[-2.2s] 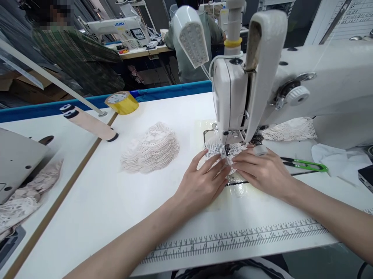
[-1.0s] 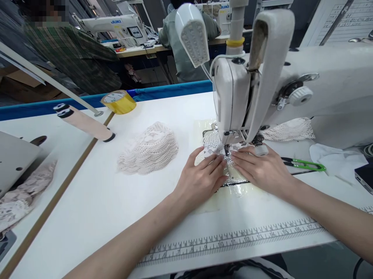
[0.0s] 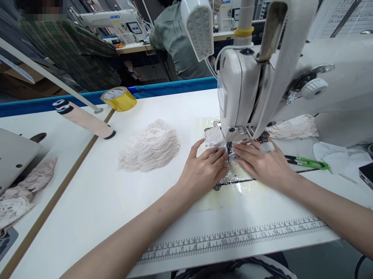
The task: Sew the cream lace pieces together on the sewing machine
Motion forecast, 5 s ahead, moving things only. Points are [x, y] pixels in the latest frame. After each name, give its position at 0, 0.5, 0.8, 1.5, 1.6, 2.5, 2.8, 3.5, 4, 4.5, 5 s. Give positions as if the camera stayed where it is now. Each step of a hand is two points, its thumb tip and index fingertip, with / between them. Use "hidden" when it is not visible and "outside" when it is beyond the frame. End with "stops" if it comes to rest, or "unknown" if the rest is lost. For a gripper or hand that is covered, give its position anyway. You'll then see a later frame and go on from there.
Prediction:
cream lace piece: [224, 143] [224, 140] [230, 161] [224, 171] [226, 172] [235, 168] [235, 168] [236, 163] [237, 163] [234, 162] [232, 159]
left hand: [229, 166]/[232, 156] [223, 160]/[226, 149] [222, 165]/[212, 166] [219, 158]/[218, 157] [221, 162]/[225, 159] [233, 177]/[231, 162] [233, 178]/[232, 163] [233, 184]/[231, 177] [229, 179]/[236, 167] [226, 177]/[233, 167] [226, 172]/[231, 162]
right hand: [238, 159]/[234, 148] [238, 160]/[233, 146] [253, 154]/[239, 154] [238, 172]/[231, 168] [239, 171]/[229, 169] [245, 163]/[236, 155] [245, 163]/[235, 149] [246, 170]/[237, 167] [246, 173]/[236, 174] [246, 173]/[236, 174] [245, 169]/[234, 168]

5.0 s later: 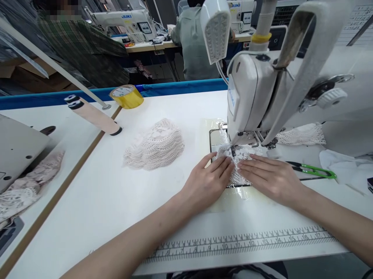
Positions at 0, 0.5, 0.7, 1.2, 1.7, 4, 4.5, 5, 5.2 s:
cream lace piece: [237, 162] [236, 157] [235, 154] [235, 156] [231, 147] hidden hidden [226, 179] [227, 180]
left hand: [230, 175]/[236, 165] [230, 178]/[238, 169] [232, 173]/[237, 164] [235, 180]/[236, 166] [235, 171]/[234, 156] unknown
right hand: [250, 173]/[238, 172] [249, 173]/[237, 171] [249, 169]/[237, 166] [242, 174]/[239, 167] [240, 167]/[237, 158] unknown

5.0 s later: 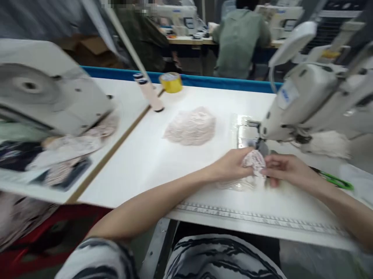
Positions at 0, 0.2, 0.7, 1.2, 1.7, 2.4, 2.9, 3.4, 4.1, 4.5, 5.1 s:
cream lace piece: [254, 164] [256, 164] [254, 158] [258, 167] [257, 168] [261, 174] [259, 178] [251, 169] [259, 159] [259, 157] [258, 154]
left hand: [253, 171]/[260, 165] [252, 166]/[258, 164] [257, 161]/[255, 160] [262, 164]/[248, 171] [260, 165]/[248, 172] [254, 170]/[252, 176] [257, 175]/[274, 177] [250, 166]/[257, 146] [262, 170]/[265, 159] [264, 168]/[266, 155] [264, 168]/[266, 154]

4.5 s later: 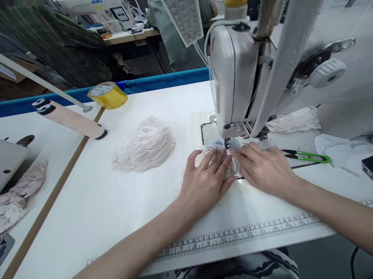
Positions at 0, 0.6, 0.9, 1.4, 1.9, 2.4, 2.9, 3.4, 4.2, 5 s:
cream lace piece: [227, 160] [226, 158] [226, 157] [227, 162] [225, 165] [226, 156] [224, 154] [223, 151] [223, 152] [220, 144]
left hand: [234, 174]/[234, 157] [234, 173]/[234, 155] [234, 172]/[233, 155] [231, 179]/[230, 166] [212, 156]/[222, 158] [227, 156]/[231, 157] [227, 172]/[233, 163] [226, 171]/[232, 162] [230, 175]/[232, 162] [230, 167]/[230, 155]
right hand: [243, 161]/[235, 151] [242, 160]/[234, 149] [244, 159]/[234, 147] [242, 159]/[232, 157] [236, 165]/[230, 160] [237, 150]/[233, 149] [239, 162]/[235, 163] [240, 158]/[235, 162] [236, 165]/[233, 159] [233, 160]/[232, 152]

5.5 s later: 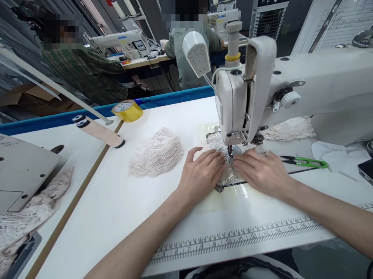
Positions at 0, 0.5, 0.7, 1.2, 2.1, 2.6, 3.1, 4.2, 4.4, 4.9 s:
cream lace piece: [224, 148] [232, 178] [233, 165] [236, 161] [237, 160] [239, 156] [237, 155] [235, 153] stops
left hand: [225, 166]/[227, 158] [221, 168]/[230, 163] [218, 167]/[230, 162] [219, 172]/[236, 169] [224, 176]/[236, 169] [227, 176]/[237, 172] [224, 174]/[235, 169] [222, 167]/[231, 160] [221, 165]/[230, 159] [223, 163]/[229, 153]
right hand: [238, 166]/[234, 165] [240, 175]/[231, 172] [235, 174]/[236, 167] [238, 163]/[238, 150] [241, 162]/[235, 153] [247, 168]/[240, 173] [247, 168]/[238, 172] [249, 163]/[237, 163] [249, 163]/[236, 163] [248, 161]/[235, 159]

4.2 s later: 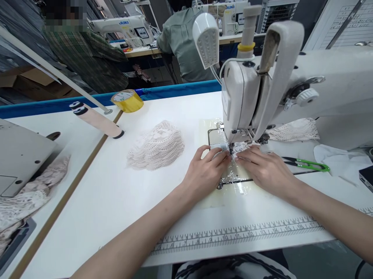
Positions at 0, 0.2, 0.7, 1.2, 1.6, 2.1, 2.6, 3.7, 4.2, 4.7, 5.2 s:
cream lace piece: [237, 151] [236, 149] [236, 149] [236, 148] [234, 182] [190, 218] [131, 173] [158, 148] [155, 159] [156, 161] [151, 160]
left hand: [222, 164]/[232, 158] [221, 162]/[231, 156] [223, 161]/[230, 151] [227, 165]/[231, 152] [227, 173]/[223, 173] [181, 228]/[192, 199] [118, 158]/[129, 166] [163, 177]/[139, 136] [161, 178]/[141, 141] [157, 185]/[163, 163] [155, 192]/[164, 167]
right hand: [250, 162]/[238, 162] [250, 162]/[237, 161] [249, 160]/[236, 157] [248, 161]/[238, 155] [238, 191]/[227, 169] [199, 192]/[186, 203] [158, 169]/[149, 146] [146, 125]/[146, 126] [143, 140]/[141, 136] [142, 140]/[140, 139] [158, 145]/[161, 134]

